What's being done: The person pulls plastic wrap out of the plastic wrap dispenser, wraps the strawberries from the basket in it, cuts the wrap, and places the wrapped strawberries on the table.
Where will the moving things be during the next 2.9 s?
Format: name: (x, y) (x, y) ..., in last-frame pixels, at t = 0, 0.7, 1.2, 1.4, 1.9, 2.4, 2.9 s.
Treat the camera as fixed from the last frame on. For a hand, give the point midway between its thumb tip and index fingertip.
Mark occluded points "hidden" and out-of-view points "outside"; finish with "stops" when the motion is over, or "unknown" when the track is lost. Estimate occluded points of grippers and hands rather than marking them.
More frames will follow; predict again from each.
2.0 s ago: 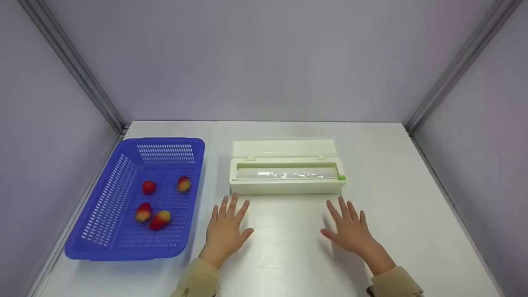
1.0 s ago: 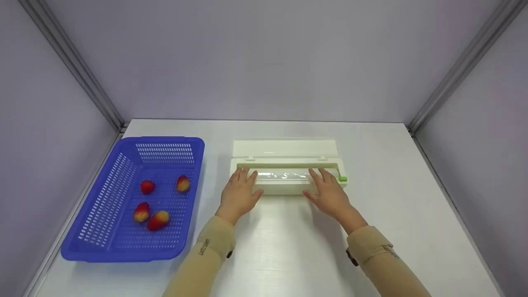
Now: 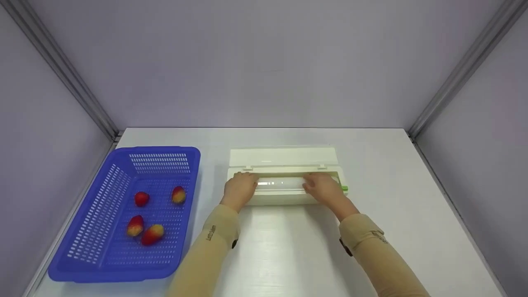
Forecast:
clear plastic wrap: (282, 182) (284, 181) (287, 177) (288, 174) (289, 169) (291, 164) (289, 158)
left hand: (258, 180) (251, 174) (248, 167) (248, 164) (246, 156) (245, 148) (243, 139)
right hand: (304, 179) (319, 177) (329, 172) (330, 168) (333, 158) (336, 150) (339, 140)

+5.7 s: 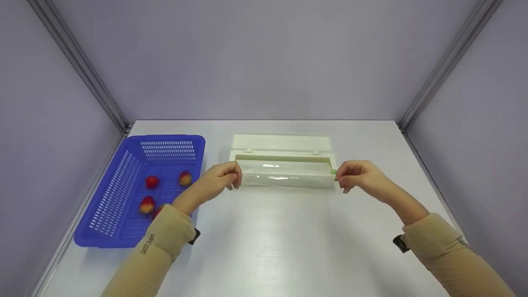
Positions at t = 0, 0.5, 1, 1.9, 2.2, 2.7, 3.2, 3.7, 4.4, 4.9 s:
clear plastic wrap: hidden (285, 201) (283, 208) (282, 215) stops

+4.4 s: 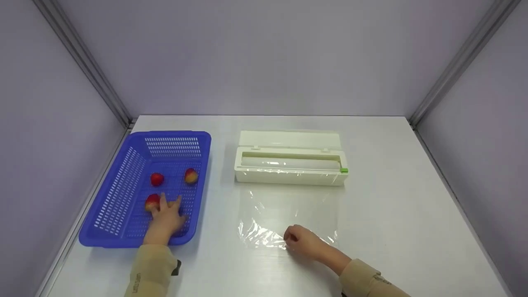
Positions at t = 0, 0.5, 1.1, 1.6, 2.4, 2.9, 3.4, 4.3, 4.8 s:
red and yellow strawberry: (170, 209) (171, 209) (171, 210) (172, 197) (270, 203) hidden hidden hidden hidden
left hand: (185, 204) (185, 211) (181, 213) (179, 196) (273, 205) (288, 228) (290, 231) (292, 240) (290, 229)
right hand: (287, 238) (287, 239) (287, 243) (285, 249) (287, 254) (288, 264) (299, 253) (306, 236) (307, 232)

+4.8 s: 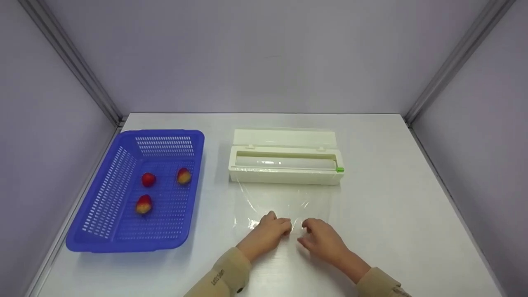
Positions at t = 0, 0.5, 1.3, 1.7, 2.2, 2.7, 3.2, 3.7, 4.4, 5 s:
red and yellow strawberry: hidden (282, 228) (281, 223) (281, 222) (281, 220) (280, 218) (277, 216) (276, 216) (274, 214) (275, 209)
clear plastic wrap: (284, 205) (284, 204) (286, 202) (287, 202) (286, 202) (285, 200) (285, 199) (284, 199) (285, 197) (284, 194)
left hand: (286, 230) (287, 228) (285, 215) (285, 214) (285, 213) (281, 209) (276, 203) (250, 219) (242, 205) (244, 196)
right hand: (303, 232) (325, 229) (326, 216) (334, 215) (315, 226) (306, 221) (282, 220) (282, 217) (275, 214) (276, 207)

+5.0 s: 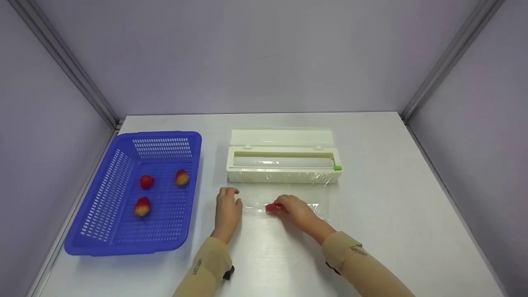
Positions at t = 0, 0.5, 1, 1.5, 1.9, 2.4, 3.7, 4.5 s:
red and yellow strawberry: (274, 209) (275, 206) (277, 204) (277, 202) (277, 199) (278, 197) (280, 193) (279, 191)
clear plastic wrap: (282, 194) (284, 192) (284, 192) (285, 191) (285, 189) (286, 188) stops
left hand: (242, 196) (272, 204) (275, 202) (275, 199) (275, 195) (272, 192) (282, 194) (325, 168)
right hand: (275, 207) (276, 205) (300, 208) (323, 201) (323, 196) (321, 200) (332, 164) (328, 171)

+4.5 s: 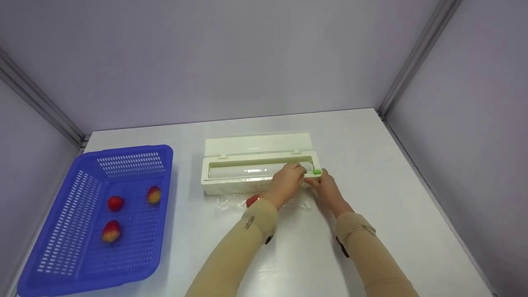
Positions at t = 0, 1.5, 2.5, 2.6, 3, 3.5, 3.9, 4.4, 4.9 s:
red and yellow strawberry: (255, 201) (255, 201) (255, 201) (260, 201) (263, 199) (264, 199) (264, 201) (263, 200) (263, 208)
clear plastic wrap: (256, 194) (256, 194) (256, 194) (266, 204) (267, 202) (266, 203) (266, 203) (261, 203) (262, 208)
left hand: (303, 173) (233, 175) (250, 192) (260, 198) (264, 198) (264, 198) (263, 198) (263, 196) (264, 204)
right hand: (308, 174) (309, 172) (310, 172) (310, 172) (309, 173) (321, 172) (291, 195) (268, 196) (269, 203)

